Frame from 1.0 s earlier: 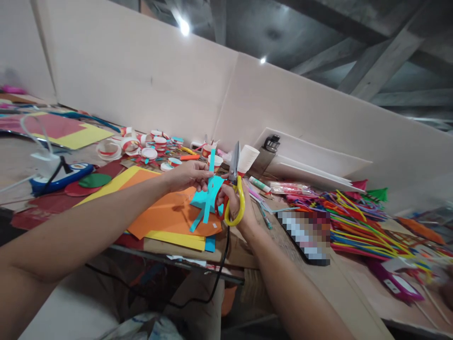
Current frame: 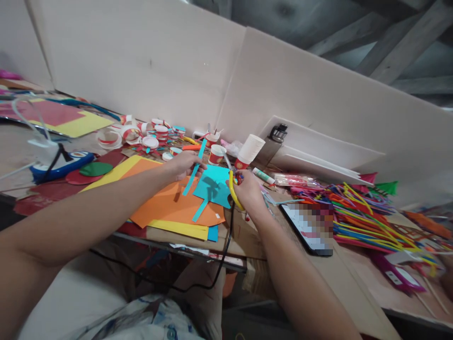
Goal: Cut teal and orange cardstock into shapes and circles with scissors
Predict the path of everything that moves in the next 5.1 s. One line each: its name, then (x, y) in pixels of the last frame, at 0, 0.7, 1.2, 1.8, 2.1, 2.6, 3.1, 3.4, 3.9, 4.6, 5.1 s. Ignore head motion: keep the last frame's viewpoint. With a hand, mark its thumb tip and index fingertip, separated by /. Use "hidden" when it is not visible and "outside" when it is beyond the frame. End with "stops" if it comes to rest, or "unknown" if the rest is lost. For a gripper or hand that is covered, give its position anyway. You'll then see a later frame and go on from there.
scissors with yellow and red handles: (232, 183) (228, 187) (230, 186) (220, 194) (228, 203) stops
teal cardstock sheet: (215, 186) (224, 183) (223, 177) stops
teal cardstock strip: (195, 167) hidden hidden (192, 165) (199, 171) (205, 177) (210, 182) (212, 186) stops
teal cardstock strip: (200, 210) (200, 210) (185, 190) (207, 170) (215, 175) (220, 186) (218, 187) hidden hidden hidden hidden
left hand: (205, 165)/(203, 162) (213, 195)/(207, 192) (197, 179)/(194, 178) (214, 164)/(208, 167) (220, 170)/(215, 173) (219, 162)/(220, 171) (226, 170)/(225, 182) (229, 171)/(225, 185) (230, 174)/(227, 185) (230, 177)/(228, 187) (230, 182)/(227, 189)
right hand: (229, 181)/(233, 174) (229, 188)/(230, 181) (229, 187)/(231, 179) (221, 197)/(218, 191) (228, 170)/(223, 173) (234, 168)/(235, 174) (228, 170)/(230, 176) (227, 169)/(230, 176) (234, 167)/(237, 177) (240, 165)/(239, 174) (242, 165)/(242, 176)

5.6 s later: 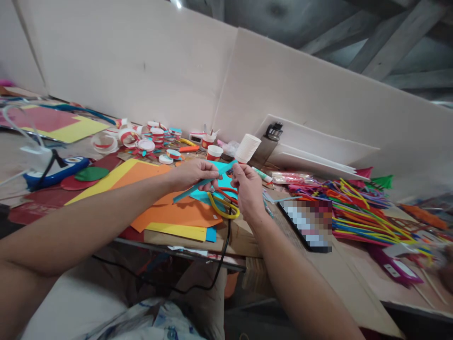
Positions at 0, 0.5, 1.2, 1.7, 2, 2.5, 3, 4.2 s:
scissors with yellow and red handles: (223, 202) (223, 202) (223, 202) (223, 202) (223, 202) (223, 202) (215, 198) (226, 184)
teal cardstock strip: (205, 181) (205, 186) (205, 187) (205, 187) (205, 188) (204, 187) (192, 169) (188, 171)
left hand: (221, 175)/(217, 181) (222, 176)/(218, 182) (223, 175)/(218, 179) (224, 176)/(219, 181) (224, 177)/(220, 181) (221, 176)/(217, 178) (203, 156)/(204, 159) (200, 158)/(201, 159)
right hand: (235, 164)/(232, 172) (223, 172)/(224, 178) (225, 172)/(227, 179) (232, 168)/(232, 175) (233, 168)/(233, 176) (230, 168)/(231, 177) (222, 200)/(222, 193) (223, 192)/(220, 188)

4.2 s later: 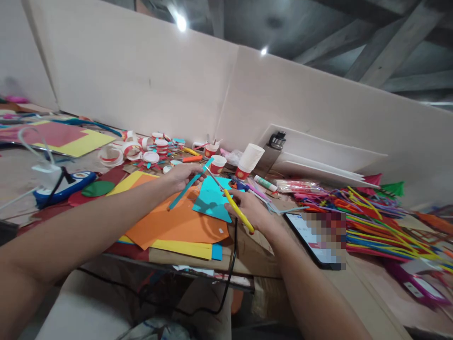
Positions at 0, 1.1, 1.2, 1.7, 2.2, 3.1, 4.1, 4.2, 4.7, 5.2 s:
scissors with yellow and red handles: (230, 198) (230, 206) (230, 206) (231, 209) (235, 206) (224, 227) stops
teal cardstock strip: (192, 183) (190, 194) (190, 195) (185, 204) (183, 196) (206, 188) (193, 179) (194, 180) (194, 181) (197, 186)
left hand: (203, 170)/(204, 171) (207, 181)/(208, 182) (207, 183)/(207, 183) (206, 189)/(207, 188) (204, 178)/(204, 179) (216, 184)/(214, 187) (203, 175)/(200, 180) (203, 176)/(200, 180) (205, 177)/(201, 182) (207, 181)/(203, 186)
right hand: (227, 205)/(224, 200) (227, 212)/(225, 215) (227, 212)/(225, 215) (229, 216)/(227, 221) (230, 213)/(232, 220) (218, 182)/(218, 186) (220, 192)/(219, 190) (220, 193)/(218, 192) (222, 191)/(219, 192) (222, 181)/(221, 178)

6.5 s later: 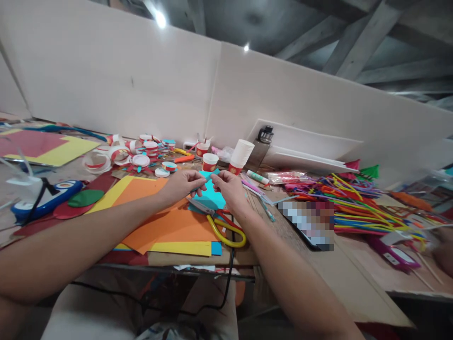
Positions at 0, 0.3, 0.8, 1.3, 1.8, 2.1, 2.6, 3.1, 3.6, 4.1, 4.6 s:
scissors with yellow and red handles: (221, 223) (221, 223) (221, 223) (221, 223) (221, 223) (221, 223) (221, 223) (221, 223) (217, 220) (226, 200) (221, 203)
teal cardstock strip: (202, 185) (203, 186) (199, 188) (197, 189) (197, 190) (196, 189) (192, 187) (190, 183) (189, 179) (184, 165) (189, 177)
left hand: (210, 180)/(206, 187) (210, 180)/(206, 188) (206, 180)/(206, 185) (207, 183)/(204, 186) (206, 184)/(202, 185) (205, 182)/(201, 185) (199, 181)/(198, 183) (196, 178)/(197, 181) (194, 174)/(195, 176) (187, 160)/(189, 161) (195, 173)/(196, 174)
right hand: (211, 174)/(215, 181) (212, 174)/(216, 181) (213, 175)/(217, 183) (211, 175)/(216, 184) (211, 176)/(215, 184) (210, 176)/(214, 184) (216, 182)/(218, 187) (223, 197)/(222, 193) (223, 225)/(221, 214) (226, 210)/(221, 209) (221, 207)/(214, 201)

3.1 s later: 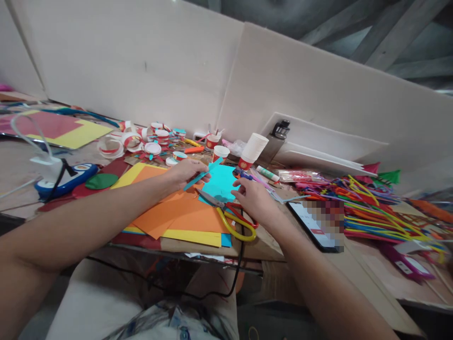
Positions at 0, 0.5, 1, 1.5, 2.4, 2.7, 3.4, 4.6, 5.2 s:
scissors with yellow and red handles: (231, 216) (227, 213) (238, 194) (232, 197) (232, 202) (233, 203) (236, 208) (236, 229) (236, 229)
teal cardstock strip: (202, 175) (201, 171) (196, 156) (201, 169) (199, 177) (198, 179) hidden (212, 171) (202, 180)
left hand: (208, 170)/(208, 174) (206, 166)/(206, 168) (200, 151)/(202, 152) (207, 165)/(208, 166) (209, 171)/(207, 173) (209, 174)/(207, 176) unknown
right hand: (234, 191)/(233, 188) (233, 218)/(230, 208) (237, 204)/(232, 203) (232, 201)/(224, 194) (230, 205)/(220, 199) (232, 208)/(222, 206) (233, 215)/(228, 217) (216, 171)/(216, 175) (226, 180)/(225, 184)

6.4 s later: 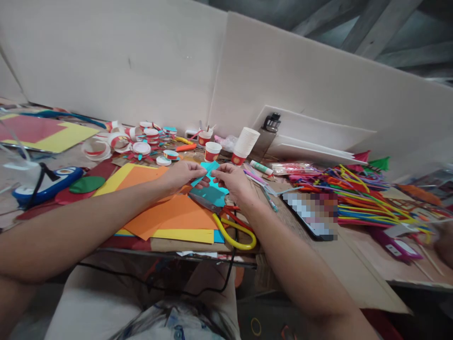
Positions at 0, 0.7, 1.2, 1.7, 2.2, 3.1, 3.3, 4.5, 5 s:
scissors with yellow and red handles: (229, 224) (229, 224) (229, 224) (229, 224) (229, 224) (229, 224) (229, 224) (228, 191) (225, 192)
teal cardstock strip: (203, 176) (205, 176) (205, 175) (205, 178) (206, 179) (198, 178) (197, 177) (195, 156) (197, 159)
left hand: (211, 171)/(208, 177) (211, 174)/(210, 177) (212, 174)/(211, 179) (210, 171)/(211, 178) (211, 176)/(208, 179) (204, 174)/(200, 176) (204, 173)/(200, 175) (195, 159)/(195, 160) (197, 161)/(198, 164)
right hand: (211, 172)/(217, 173) (212, 172)/(217, 173) (212, 170)/(216, 169) (214, 167)/(218, 171) (216, 168)/(219, 172) (220, 174)/(224, 175) (223, 177)/(227, 172) (229, 198)/(222, 182) (223, 196)/(220, 187)

